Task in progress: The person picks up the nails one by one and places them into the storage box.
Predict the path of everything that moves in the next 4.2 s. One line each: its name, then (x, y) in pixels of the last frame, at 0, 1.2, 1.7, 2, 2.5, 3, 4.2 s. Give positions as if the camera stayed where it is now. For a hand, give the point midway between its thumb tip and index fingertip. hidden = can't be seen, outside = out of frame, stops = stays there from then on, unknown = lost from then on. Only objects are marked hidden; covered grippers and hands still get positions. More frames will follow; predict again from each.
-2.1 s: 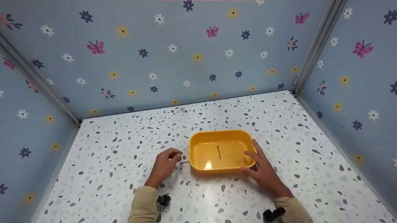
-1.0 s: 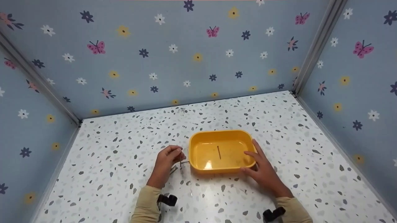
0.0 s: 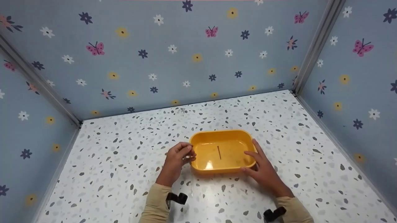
thin dark metal nail: (190, 161) (206, 157) (211, 154) (214, 154) (221, 153) (228, 151) (223, 146)
left hand: (188, 144) (207, 140) (214, 140) (219, 141) (224, 142) (224, 140) (198, 132)

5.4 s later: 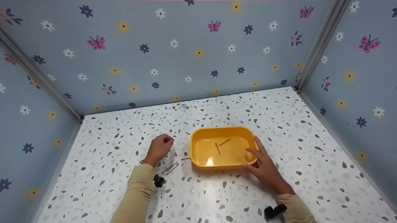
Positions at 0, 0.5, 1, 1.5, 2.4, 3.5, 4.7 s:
left hand: (169, 137) (171, 150) (172, 159) (172, 159) (172, 162) (170, 164) (169, 160)

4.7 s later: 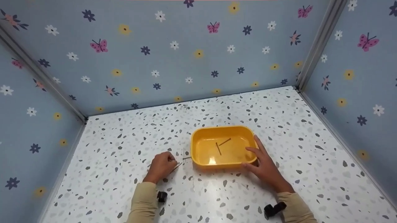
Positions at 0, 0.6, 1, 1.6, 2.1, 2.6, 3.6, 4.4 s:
thin dark metal nail: hidden (176, 157) (181, 152) (193, 152) (205, 153) (209, 154) hidden (219, 162)
left hand: (170, 159) (169, 151) (173, 143) (186, 143) (198, 145) (204, 146) (208, 150) (203, 148)

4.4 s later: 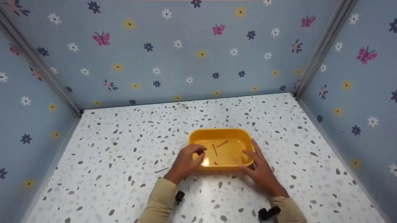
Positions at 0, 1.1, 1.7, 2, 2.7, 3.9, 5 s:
left hand: (202, 149) (167, 154) (177, 154) (179, 154) (180, 155) (175, 154) (175, 153)

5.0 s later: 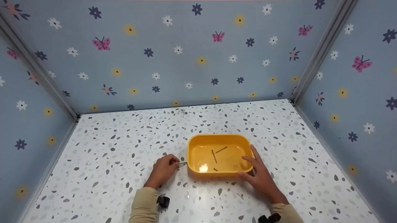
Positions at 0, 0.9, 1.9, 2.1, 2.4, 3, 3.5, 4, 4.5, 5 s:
thin dark metal nail: (182, 163) (180, 157) (174, 152) (176, 153) (180, 150) (198, 153) (208, 161) hidden hidden hidden
left hand: (174, 160) (172, 158) (170, 154) (172, 154) (176, 152) (191, 153) (200, 160) (200, 160) (199, 158) (189, 156)

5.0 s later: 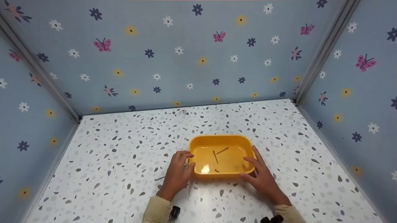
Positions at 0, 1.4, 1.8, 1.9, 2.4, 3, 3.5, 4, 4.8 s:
thin dark metal nail: (160, 178) hidden (162, 175) (162, 176) (163, 176) (162, 170) hidden hidden (168, 172)
left hand: (190, 157) (162, 168) (160, 172) (159, 174) (160, 175) (158, 168) (159, 167) (159, 166) (164, 163)

